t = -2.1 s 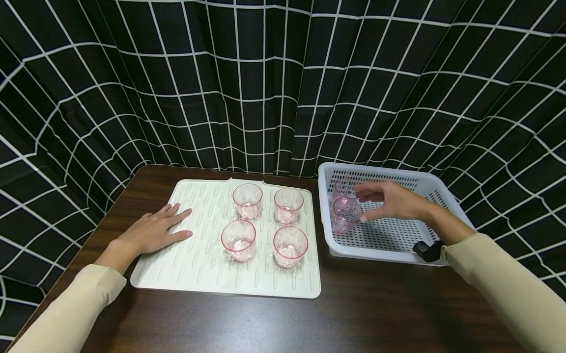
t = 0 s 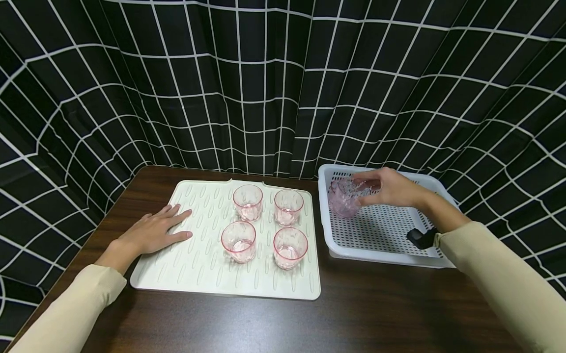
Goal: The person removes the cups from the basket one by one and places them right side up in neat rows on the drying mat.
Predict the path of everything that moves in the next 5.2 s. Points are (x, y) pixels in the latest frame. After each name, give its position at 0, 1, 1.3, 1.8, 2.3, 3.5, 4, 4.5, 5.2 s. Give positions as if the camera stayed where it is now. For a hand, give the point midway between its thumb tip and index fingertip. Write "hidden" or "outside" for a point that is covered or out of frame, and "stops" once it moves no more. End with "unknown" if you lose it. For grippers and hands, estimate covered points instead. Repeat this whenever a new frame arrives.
clear pink plastic cup: (346, 199) (313, 169) (289, 173) (244, 188) (209, 212) (201, 237) stops
right hand: (360, 190) (325, 161) (298, 165) (250, 181) (214, 207) (204, 230) (232, 206) (320, 173) (349, 188)

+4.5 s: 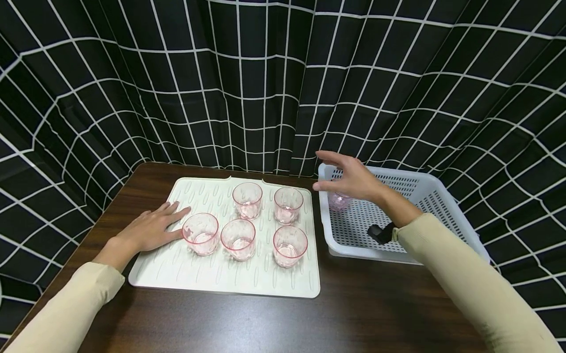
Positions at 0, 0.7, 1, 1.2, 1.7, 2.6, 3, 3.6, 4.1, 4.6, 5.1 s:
clear pink plastic cup: (340, 198) (340, 198) (342, 194) (342, 193) (350, 180) (336, 157) (311, 157) (266, 163) (227, 171) (209, 184) hidden
right hand: (320, 171) (349, 186) (350, 188) (351, 187) (360, 170) (347, 144) (323, 145) (277, 152) (235, 160) (214, 175) unknown

